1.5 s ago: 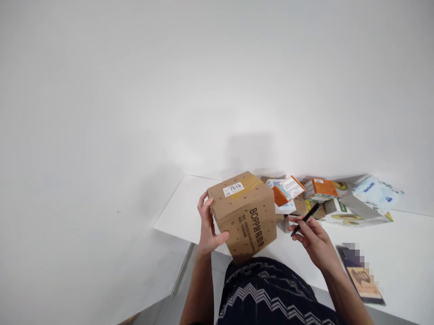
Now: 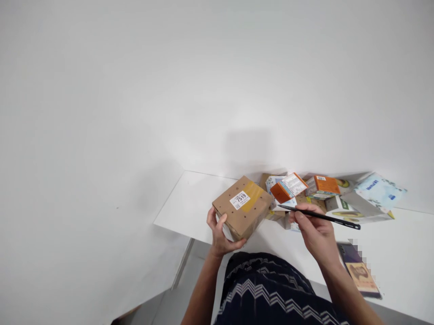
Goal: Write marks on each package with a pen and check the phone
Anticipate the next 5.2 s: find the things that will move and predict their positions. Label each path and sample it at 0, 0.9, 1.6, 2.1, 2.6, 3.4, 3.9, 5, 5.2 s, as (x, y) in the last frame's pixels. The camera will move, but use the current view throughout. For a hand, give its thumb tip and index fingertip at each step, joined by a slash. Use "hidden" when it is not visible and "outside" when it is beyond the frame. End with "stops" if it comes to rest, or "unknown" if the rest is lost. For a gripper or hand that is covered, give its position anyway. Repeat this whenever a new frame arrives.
brown cardboard box with white label: (243, 208) (248, 214) (249, 214) (250, 211) (251, 210) (249, 208) (249, 207) (236, 206) (235, 206)
black pen: (319, 217) (276, 192) (277, 192) hidden (327, 255) (326, 267) stops
smartphone: (359, 270) (359, 270) (359, 270) (359, 270) (359, 270) (352, 267) (331, 250) hidden hidden
left hand: (244, 237)/(226, 216) (251, 245)/(238, 223) (250, 244)/(238, 223) (249, 242)/(235, 219) (249, 241)/(235, 217) (246, 239)/(233, 213) stops
right hand: (298, 212)/(296, 208) (260, 192)/(258, 195) (261, 191)/(258, 195) (303, 225)/(298, 229) unknown

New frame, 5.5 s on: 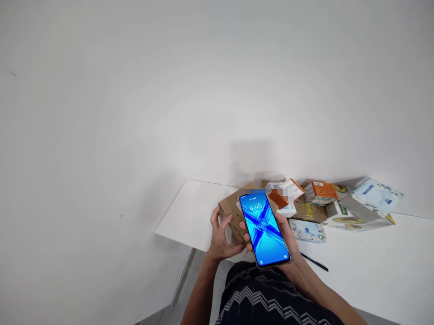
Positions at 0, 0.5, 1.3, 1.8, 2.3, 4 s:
brown cardboard box with white label: (234, 210) (201, 198) (226, 187) stops
smartphone: (264, 229) (277, 234) (289, 250) (300, 253) (308, 249) (309, 227)
left hand: (243, 242)/(231, 217) (211, 214)/(187, 206) (233, 202)/(217, 193) (161, 197)/(173, 184) (210, 206)/(224, 208) (233, 223)/(232, 217)
right hand: (269, 212)/(250, 214) (287, 223)/(269, 221) (297, 243)/(280, 238) (305, 245)/(290, 238) (320, 246)/(309, 238) unknown

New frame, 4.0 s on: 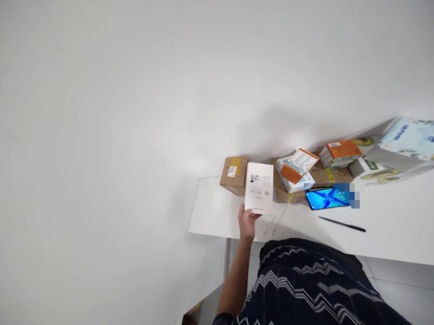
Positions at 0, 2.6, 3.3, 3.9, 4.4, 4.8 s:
flat white power bank box: (259, 189) (278, 204) (287, 204) (284, 214) (279, 209) (281, 209)
left hand: (251, 209)/(249, 203) (245, 204)/(252, 200) (253, 211)/(257, 196) (257, 210)/(254, 196) (257, 211)/(248, 193) (248, 201)/(258, 198)

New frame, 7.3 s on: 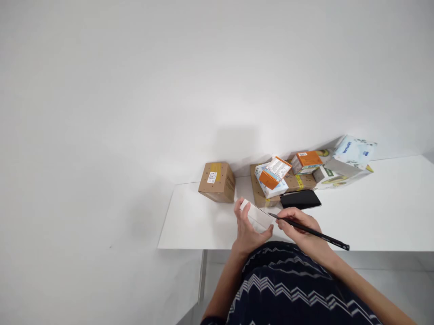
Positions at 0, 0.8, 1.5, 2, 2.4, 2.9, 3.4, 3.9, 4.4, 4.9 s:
black pen: (310, 231) (284, 223) (309, 211) (293, 218) stops
smartphone: (300, 200) (300, 200) (300, 200) (300, 200) (295, 201) (297, 203) (301, 222) (295, 232) (301, 247) (295, 240)
flat white power bank box: (258, 217) (258, 216) (258, 217) (261, 215) (262, 217) (260, 215) (257, 215) (252, 214) (250, 213) (248, 210)
left hand: (271, 224)/(249, 204) (272, 227)/(255, 206) (270, 225)/(252, 202) (272, 225)/(255, 203) (273, 227)/(256, 204) (271, 225)/(253, 202) (266, 223)/(248, 201) (263, 220)/(246, 200) (260, 217)/(244, 198) (258, 215)/(240, 196)
right hand: (280, 220)/(279, 220) (271, 218)/(271, 223) (297, 210)/(298, 222) (298, 224)/(301, 231) (305, 209)/(294, 194) (302, 212)/(298, 198) (302, 218)/(293, 215) (298, 227)/(289, 221) (313, 249)/(291, 226) unknown

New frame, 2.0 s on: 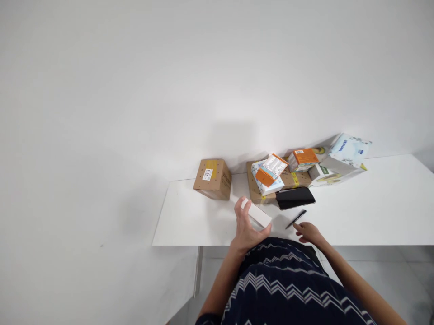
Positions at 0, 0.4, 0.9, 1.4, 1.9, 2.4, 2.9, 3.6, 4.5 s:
smartphone: (296, 198) (290, 198) (292, 200) (296, 220) (290, 230) (295, 246) (289, 239) (282, 230) (266, 234)
flat white power bank box: (256, 213) (257, 214) (255, 213) (252, 213) (248, 212) (245, 211) (243, 208) (244, 206) (245, 198)
left hand: (268, 223)/(250, 201) (268, 225)/(251, 202) (266, 223)/(249, 200) (262, 220)/(244, 199) (258, 218)/(242, 197) (255, 215)/(239, 196) (254, 213)/(236, 194) (255, 213)/(235, 194) (261, 216)/(245, 199)
right hand: (292, 220)/(295, 227) (300, 205)/(290, 191) (296, 208)/(293, 195) (297, 215)/(288, 212) (293, 225)/(284, 219) (307, 246)/(286, 223) unknown

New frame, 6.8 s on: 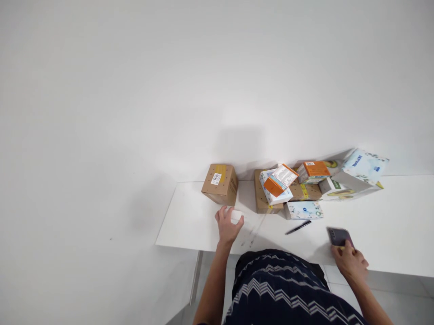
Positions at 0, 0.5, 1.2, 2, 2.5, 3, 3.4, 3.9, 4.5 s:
smartphone: (341, 242) (341, 242) (339, 247) (351, 254) stops
flat white power bank box: (235, 216) (205, 183) (219, 182) stops
small orange printed carton: (280, 180) (280, 180) (279, 180) (268, 214) (279, 218) (279, 224) (279, 221) (275, 212) (273, 221)
left hand: (240, 216)/(234, 208) (205, 204)/(192, 200) (286, 198)/(266, 176) (271, 225)/(258, 207) (280, 235)/(270, 210) (259, 211)/(263, 203) (253, 206)/(261, 198) (248, 209)/(256, 200) (249, 210)/(254, 200)
right hand: (334, 241)/(346, 241) (334, 242)/(346, 241) (336, 240)/(348, 238) (287, 214)/(270, 213) (303, 222)/(278, 215) (307, 232)/(293, 211) (297, 234)/(291, 212) (302, 221)/(296, 204) (292, 225)/(281, 212)

